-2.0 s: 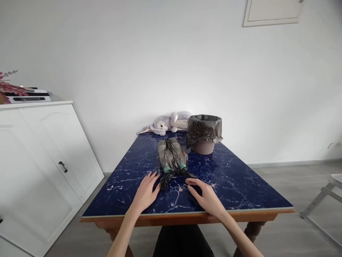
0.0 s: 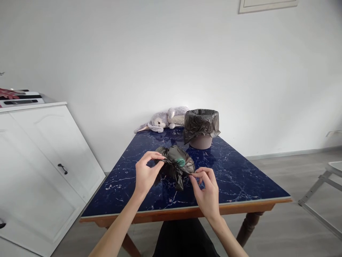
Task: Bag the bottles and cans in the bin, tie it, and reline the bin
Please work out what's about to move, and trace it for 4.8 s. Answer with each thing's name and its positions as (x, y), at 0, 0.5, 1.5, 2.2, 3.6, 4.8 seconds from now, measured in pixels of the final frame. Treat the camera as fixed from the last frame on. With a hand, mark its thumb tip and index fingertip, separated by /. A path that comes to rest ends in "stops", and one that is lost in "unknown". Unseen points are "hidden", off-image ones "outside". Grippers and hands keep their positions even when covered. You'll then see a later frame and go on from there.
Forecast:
black plastic bag: (175, 163) (175, 166) (180, 175) (180, 180) (171, 195) (168, 167)
left hand: (162, 161)/(164, 161) (158, 160)/(160, 161) (172, 170)/(172, 170) (176, 173)/(182, 174) (149, 182)/(162, 172) (171, 193)/(182, 188)
right hand: (194, 176)/(193, 179) (202, 174)/(203, 177) (182, 184)/(182, 190) (188, 190)/(189, 198) (194, 178)/(194, 177) (179, 185)/(180, 179)

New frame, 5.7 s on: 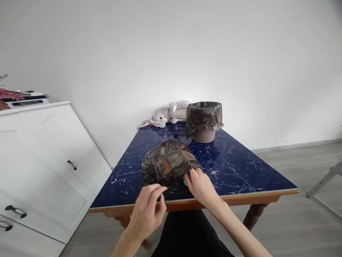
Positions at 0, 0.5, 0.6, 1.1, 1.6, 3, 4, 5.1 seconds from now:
orange soda can: hidden (167, 172) (165, 173) (159, 178) (131, 182) (128, 156) stops
clear bottle with teal cap: hidden hidden hidden hidden hidden hidden (182, 173) (116, 165)
left hand: (161, 198)/(167, 187) (168, 175)/(167, 164) (168, 175)/(165, 163) (163, 181)/(164, 170) (129, 180)/(130, 167) (126, 142)/(113, 140) (180, 178)/(187, 171) (110, 149)/(107, 148)
right hand: (187, 172)/(185, 171) (179, 169)/(182, 166) (179, 171)/(183, 166) (182, 170)/(191, 173) (197, 167)/(203, 166) (197, 168)/(203, 168) (192, 178)/(188, 172) (195, 171)/(191, 171)

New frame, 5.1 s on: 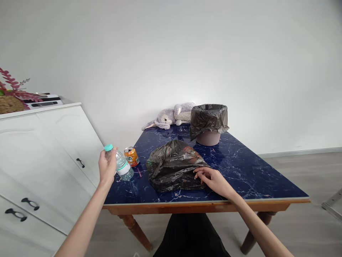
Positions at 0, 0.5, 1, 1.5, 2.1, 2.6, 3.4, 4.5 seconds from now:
black plastic bag: (175, 166) (175, 166) (177, 163) (176, 160) (177, 164) (180, 168) (176, 168) (183, 163)
clear bottle with teal cap: (121, 163) (125, 157) stops
orange soda can: hidden hidden hidden (193, 162) (183, 156) (181, 162) (120, 180) (118, 174)
left hand: (116, 148)/(114, 147) (123, 143)/(120, 142) (176, 189)/(183, 187) (186, 172)/(189, 164) (189, 164)/(188, 157) (180, 170)/(179, 156) (124, 172)/(112, 164) (181, 163)/(181, 159)
right hand: (198, 173)/(194, 173) (198, 173)/(197, 177) (201, 170)/(199, 165) (200, 170)/(198, 159) (201, 170)/(198, 161) (203, 168)/(203, 155) (204, 168)/(202, 159) (202, 170)/(201, 155)

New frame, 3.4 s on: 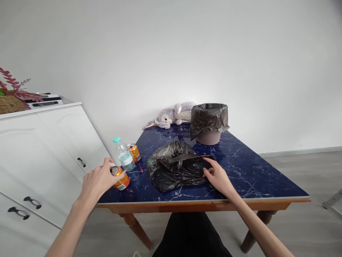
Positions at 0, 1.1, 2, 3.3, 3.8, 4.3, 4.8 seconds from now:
black plastic bag: (176, 167) (183, 163) (186, 161) (183, 168) stops
clear bottle with teal cap: hidden hidden (182, 165) hidden hidden (135, 152) (135, 152)
left hand: (125, 172)/(112, 164) (181, 162)/(181, 159) (180, 175)/(177, 160) unknown
right hand: (204, 168)/(202, 158) (202, 169)/(201, 154) (204, 168)/(205, 156) (210, 166)/(209, 161) (210, 167)/(209, 163) (210, 167)/(209, 162) (210, 166)/(211, 158)

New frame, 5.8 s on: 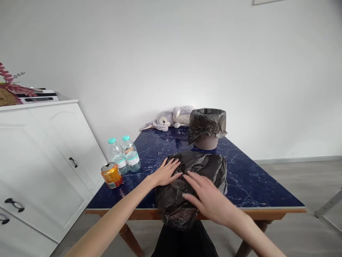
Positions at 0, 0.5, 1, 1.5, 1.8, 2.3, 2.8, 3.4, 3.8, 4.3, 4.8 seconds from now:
black plastic bag: (190, 186) (185, 180) (183, 179) (183, 182) (182, 182) (187, 189) (206, 180) (187, 180) (187, 180) (191, 179) (200, 178)
left hand: (181, 174)/(182, 162) (167, 170)/(165, 161) (167, 171)/(165, 161) (166, 170)/(164, 162) (163, 175)/(160, 165) (156, 197)/(161, 191) (162, 178)/(163, 167) (166, 186)/(167, 172) (158, 185)/(156, 173) (157, 186)/(152, 189) (184, 199)/(187, 185)
right hand: (185, 195)/(183, 176) (200, 194)/(194, 177) (193, 186)/(185, 190) (215, 234)/(201, 224) (195, 218)/(179, 201) (229, 206)/(226, 203) (170, 190)/(163, 175) (184, 176)/(185, 166) (198, 172)/(197, 163) (177, 198)/(177, 172) unknown

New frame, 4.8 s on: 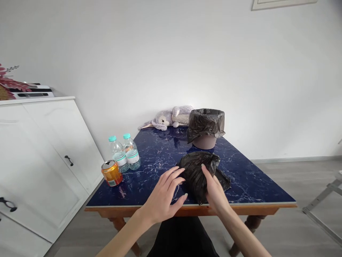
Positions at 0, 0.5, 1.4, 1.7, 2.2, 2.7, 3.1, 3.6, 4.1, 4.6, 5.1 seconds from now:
black plastic bag: (201, 175) (202, 180) (207, 177) (205, 180) (207, 182) (206, 181) (204, 180) (218, 170) (234, 162) (238, 162) (238, 162)
left hand: (185, 195)/(188, 182) (203, 193)/(206, 173) (186, 172)/(187, 174) (191, 199)/(191, 174) (193, 173)/(191, 173) (187, 175)/(188, 169) (182, 168)/(180, 167) (182, 170)/(182, 173) (182, 172)/(182, 174) (180, 161)/(179, 163) (171, 153)/(170, 156)

